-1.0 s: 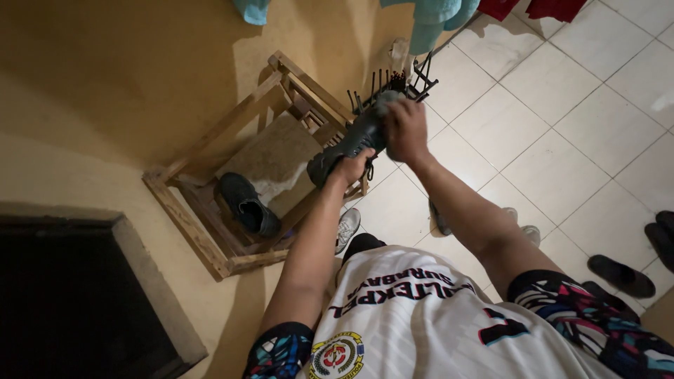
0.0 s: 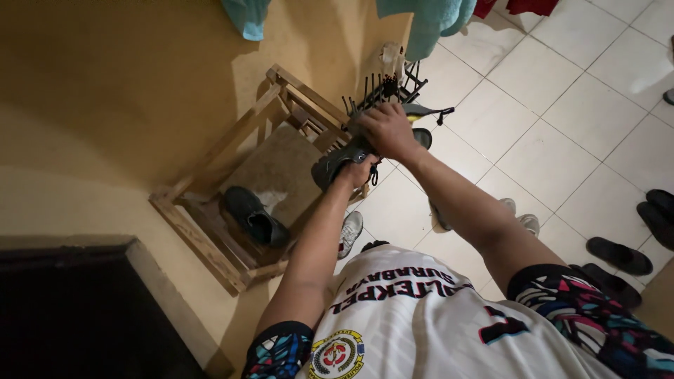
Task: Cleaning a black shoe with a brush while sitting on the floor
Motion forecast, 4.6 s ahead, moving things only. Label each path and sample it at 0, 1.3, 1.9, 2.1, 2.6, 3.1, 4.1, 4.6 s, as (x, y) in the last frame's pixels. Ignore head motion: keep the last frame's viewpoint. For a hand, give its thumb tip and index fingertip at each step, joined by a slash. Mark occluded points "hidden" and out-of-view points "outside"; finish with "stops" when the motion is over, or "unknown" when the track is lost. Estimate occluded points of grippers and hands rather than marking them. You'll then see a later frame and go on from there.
black lace-up leather shoe: (352, 154) (369, 144) (366, 143) (365, 144) (364, 141) (356, 148) (372, 136) (377, 135)
grey polishing cloth: (385, 116) (412, 118) (409, 118) (402, 114) (410, 117) (386, 116) (411, 120) (397, 163)
left hand: (377, 157)/(377, 151) (384, 145)/(383, 145) (380, 143)/(379, 142) (384, 143)/(378, 150) (385, 145)/(380, 142) (377, 143)/(383, 143) (377, 139)/(386, 144) (378, 136)/(382, 142)
right hand: (366, 130)/(362, 120) (408, 106)/(417, 93) (393, 113)/(400, 96) (394, 109)/(403, 96) (398, 109)/(404, 95) (373, 126)/(370, 108) (410, 111)/(418, 97) (400, 153)/(415, 140)

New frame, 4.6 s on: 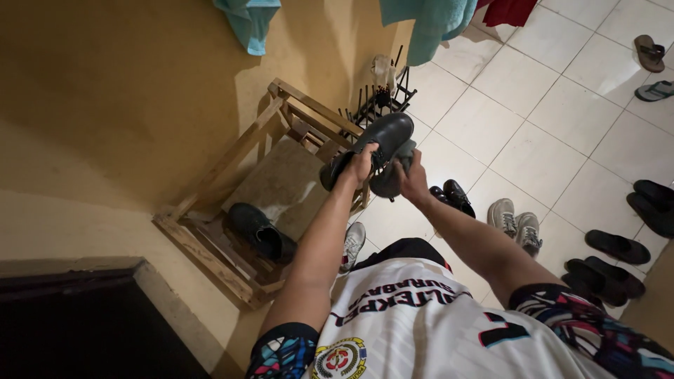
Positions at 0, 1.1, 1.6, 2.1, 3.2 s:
black lace-up leather shoe: (373, 144) (370, 144) (366, 144) (367, 134) (384, 176)
grey polishing cloth: (394, 171) (401, 146) (394, 146) (381, 159) (415, 172)
left hand: (375, 145)/(378, 151) (367, 141)/(381, 143) (369, 145)/(378, 143) (357, 141)/(371, 140) (368, 184)/(381, 182)
right hand: (397, 161)/(411, 147) (401, 133)/(410, 122) (394, 144)/(392, 130) (384, 153)/(387, 136) (408, 152)/(411, 136)

